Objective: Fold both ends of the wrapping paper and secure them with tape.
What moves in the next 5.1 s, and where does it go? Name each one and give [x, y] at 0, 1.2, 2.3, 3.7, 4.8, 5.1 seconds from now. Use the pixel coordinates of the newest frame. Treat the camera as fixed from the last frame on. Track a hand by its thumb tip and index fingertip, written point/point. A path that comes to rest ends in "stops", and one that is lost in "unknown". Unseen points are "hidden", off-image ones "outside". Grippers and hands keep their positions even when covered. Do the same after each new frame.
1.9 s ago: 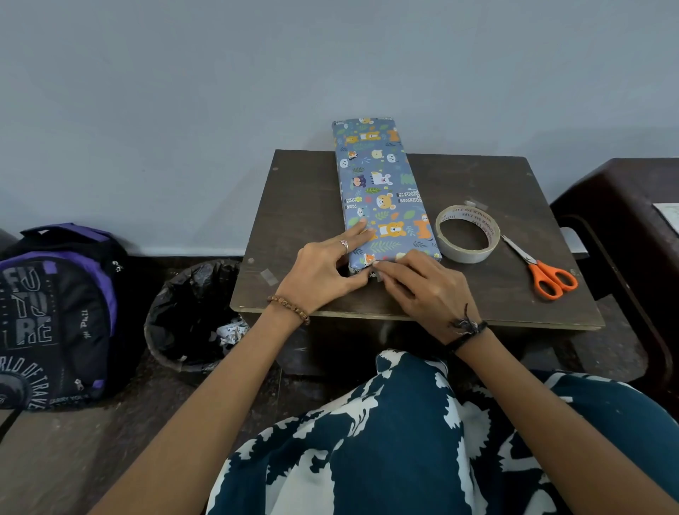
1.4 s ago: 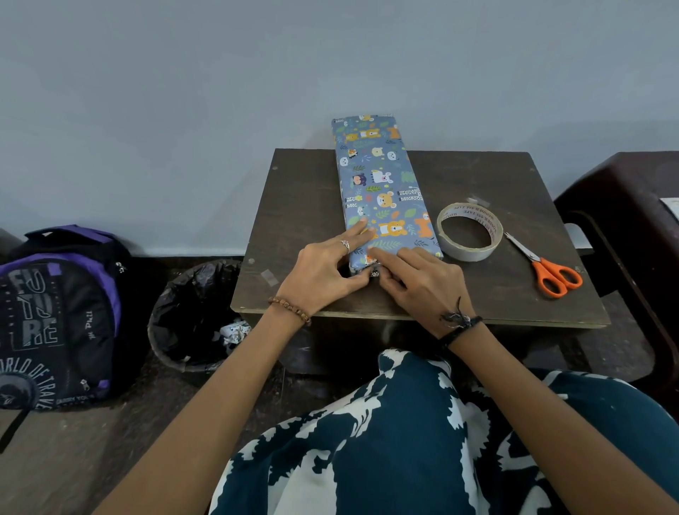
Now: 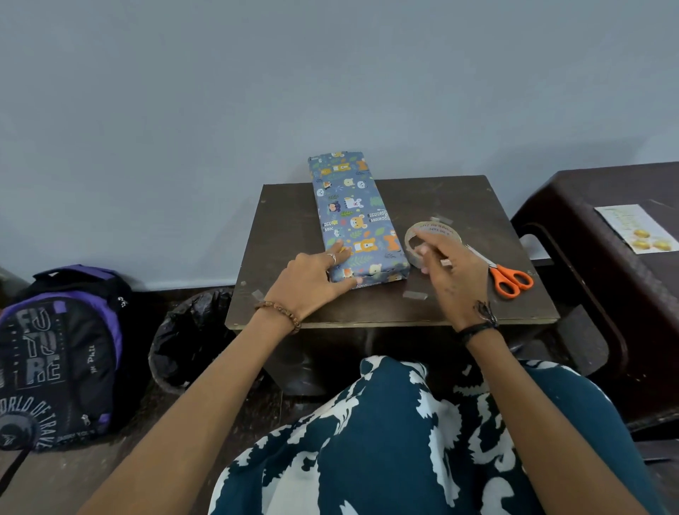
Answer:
box wrapped in blue animal-print paper: [354, 216] [354, 216] [350, 218] [370, 218] [389, 214] [357, 169]
left hand: [358, 276]/[349, 247] [364, 270]/[344, 248] [342, 239]/[327, 251] [325, 268]/[334, 234] [399, 116]/[381, 135] [289, 141]/[292, 163]
right hand: [425, 244]/[416, 229] [426, 240]/[418, 235] [394, 240]/[404, 266] [430, 202]/[428, 215] [459, 188]/[447, 176] [501, 171]/[440, 167]

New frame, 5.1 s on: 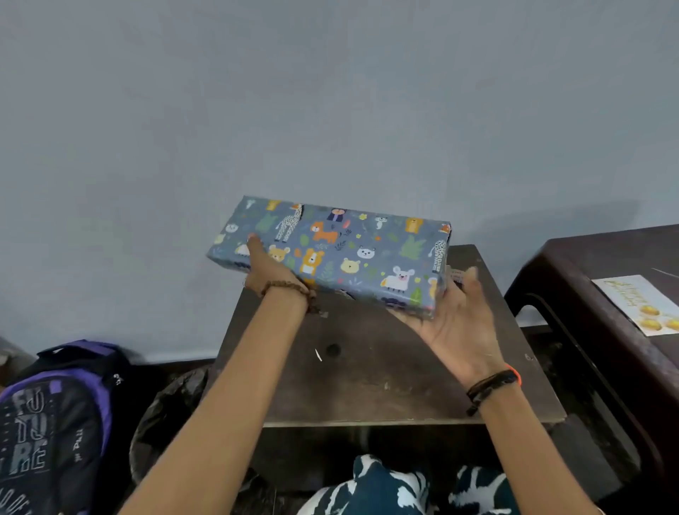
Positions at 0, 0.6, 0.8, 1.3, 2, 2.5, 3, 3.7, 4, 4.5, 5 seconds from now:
box wrapped in blue animal-print paper: [331, 252] [319, 286] [315, 312] [332, 315] [305, 324] [322, 312] [311, 321] [312, 316] [320, 314] [336, 319] [331, 317]
roll of clear tape: [454, 280] [454, 280] [454, 280] [454, 280] [454, 280] [454, 280] [454, 280] [435, 286] [464, 266] [447, 263] [466, 286]
left hand: [263, 230]/[270, 247] [277, 302]/[278, 298] [303, 326]/[287, 337] [274, 332]/[212, 330] [242, 340]/[190, 338] [280, 343]/[220, 327] [270, 344]/[222, 330] [394, 317]/[388, 232] [399, 323]/[400, 240] [430, 325]/[407, 254] [461, 302]/[439, 263]
right hand: [461, 263]/[410, 250] [397, 289]/[424, 280] [387, 314]/[421, 311] [407, 319]/[437, 316] [376, 337]/[412, 304] [396, 332]/[421, 293] [433, 318]/[430, 285] [423, 300]/[416, 297] [448, 288]/[443, 276] [443, 281]/[435, 272] [472, 310]/[466, 300]

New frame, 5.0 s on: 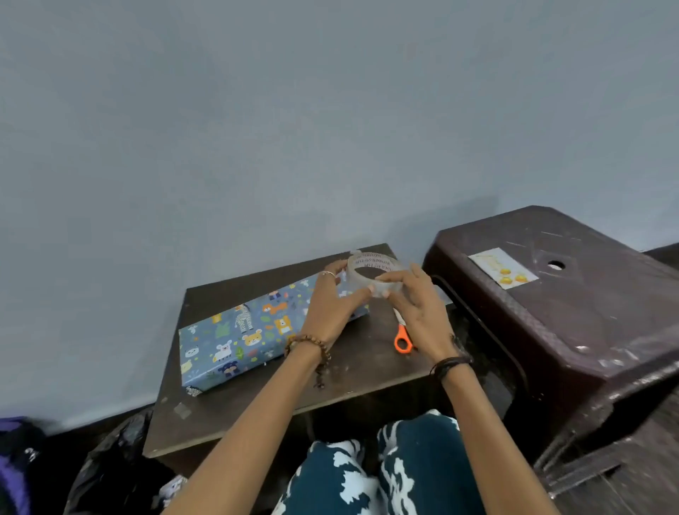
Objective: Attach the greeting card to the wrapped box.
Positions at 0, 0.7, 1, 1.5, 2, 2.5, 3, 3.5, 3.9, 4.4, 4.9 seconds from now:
roll of clear tape: [377, 274] [471, 224] [439, 238] [383, 276] [382, 278] [391, 278] stops
white and gold birthday card: [503, 268] [503, 268] [503, 268] [503, 268] [503, 268] [503, 268] [503, 268] [502, 267] [500, 274] [360, 259] [277, 279]
left hand: [373, 286]/[353, 259] [451, 235]/[440, 222] [417, 234]/[410, 233] [364, 262]/[359, 262] [328, 341]/[306, 281] [330, 322]/[312, 274] [337, 315]/[320, 278] [488, 256]/[493, 240] [486, 267]/[483, 246] [339, 267]/[333, 258] [276, 307]/[266, 294]
right hand: [379, 290]/[374, 283] [453, 236]/[493, 214] [424, 262]/[457, 227] [380, 296]/[405, 255] [387, 293]/[396, 272] [399, 286]/[387, 271] [379, 286]/[371, 275] [491, 277]/[515, 261] [508, 283]/[525, 267] [369, 266]/[385, 242] [273, 302]/[271, 259]

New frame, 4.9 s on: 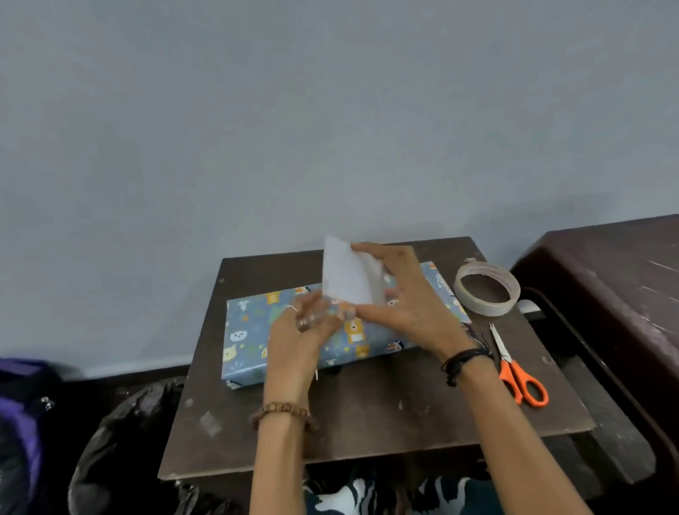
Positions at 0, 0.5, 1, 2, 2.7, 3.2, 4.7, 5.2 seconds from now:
roll of clear tape: [486, 288] [486, 288] [486, 288] [378, 267] [393, 273] [397, 272] [464, 275] [462, 275]
white and gold birthday card: [352, 273] [345, 306] [347, 315] [352, 320] stops
small strip of clear tape: [471, 260] [471, 260] [471, 260] hidden hidden [352, 280] [353, 277] [355, 286]
left hand: [346, 310]/[334, 291] [336, 332]/[306, 283] [343, 323]/[290, 267] [361, 262]/[358, 260] [368, 267]/[363, 262] [352, 265]/[358, 269] [352, 273]/[355, 260] [362, 278]/[357, 259]
right hand: [349, 307]/[351, 246] [365, 319]/[365, 252] [406, 277]/[402, 242] [408, 292]/[393, 289] [420, 273]/[417, 250] [424, 271]/[421, 247] [483, 257]/[491, 251] [361, 280]/[358, 274]

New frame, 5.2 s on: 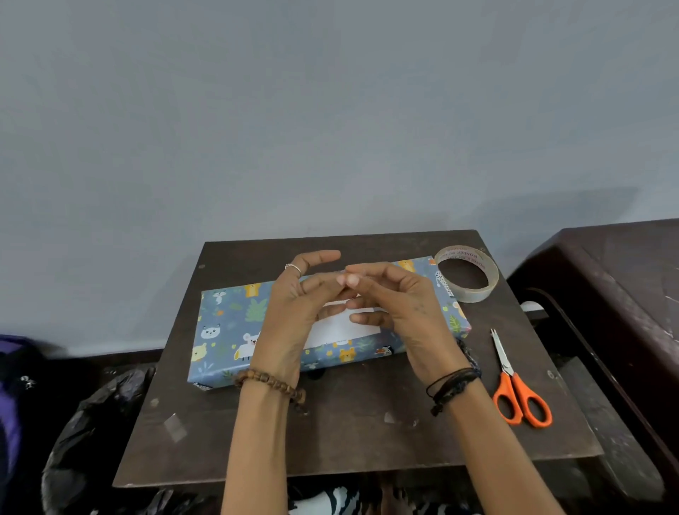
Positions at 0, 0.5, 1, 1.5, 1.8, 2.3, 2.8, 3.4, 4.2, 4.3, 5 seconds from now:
white and gold birthday card: [339, 322] [339, 322] [339, 322] [339, 322] [339, 322] [339, 322] [336, 315] [338, 301] [352, 281] [365, 273] [339, 289]
small strip of clear tape: [346, 279] [326, 295] [339, 301] [334, 311] [331, 313] [329, 314] [320, 309] hidden hidden hidden hidden
left hand: [349, 275]/[344, 254] [321, 291]/[300, 261] [305, 311]/[294, 286] [311, 318]/[300, 289] [299, 305]/[273, 286] [322, 313]/[283, 291] [321, 302]/[289, 293] [322, 283]/[300, 270] [305, 250]/[320, 252] [327, 259]/[330, 249] [326, 289]/[313, 269]
right hand: [347, 277]/[344, 270] [330, 293]/[333, 293] [343, 296]/[335, 292] [338, 304]/[332, 300] [333, 305]/[332, 300] [335, 302]/[327, 298] [336, 308]/[321, 292] [336, 298]/[341, 268] [329, 287]/[360, 251] [332, 280]/[369, 249] [342, 291]/[355, 273]

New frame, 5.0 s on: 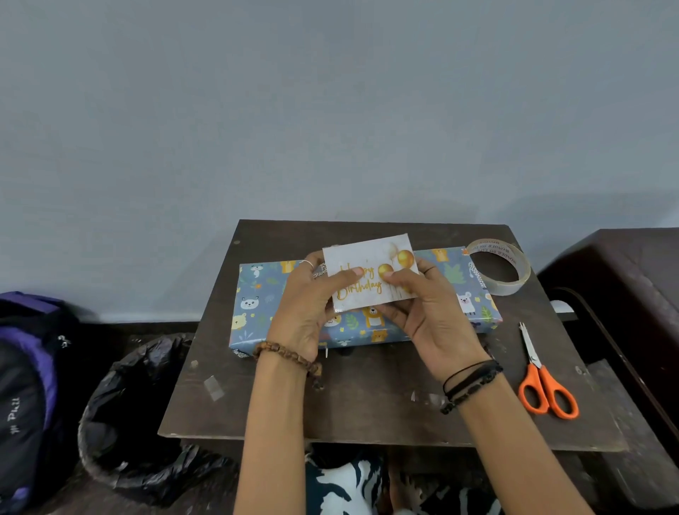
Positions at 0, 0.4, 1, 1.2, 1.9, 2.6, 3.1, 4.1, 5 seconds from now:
roll of clear tape: [496, 267] [496, 267] [496, 267] [496, 267] [496, 267] [496, 267] [496, 267] [496, 267] [532, 268]
white and gold birthday card: [371, 272] [367, 277] [365, 281] [365, 282] [362, 281] [365, 287] stops
orange-handled scissors: [540, 376] [540, 376] [540, 376] [540, 376] [540, 376] [540, 376] [540, 376] [540, 376] [585, 346]
left hand: [363, 269]/[350, 249] [360, 270]/[338, 251] [356, 272]/[320, 246] [357, 272]/[316, 239] [353, 273]/[312, 245] [357, 282]/[343, 250] [359, 279]/[344, 250] [522, 342]/[521, 340] [528, 281]/[530, 278]
right hand: [379, 272]/[391, 255] [372, 277]/[391, 252] [381, 273]/[404, 237] [381, 274]/[402, 240] [379, 272]/[399, 232] [398, 260]/[416, 242] [383, 261]/[406, 244] [579, 364]/[567, 352] [581, 362]/[606, 350]

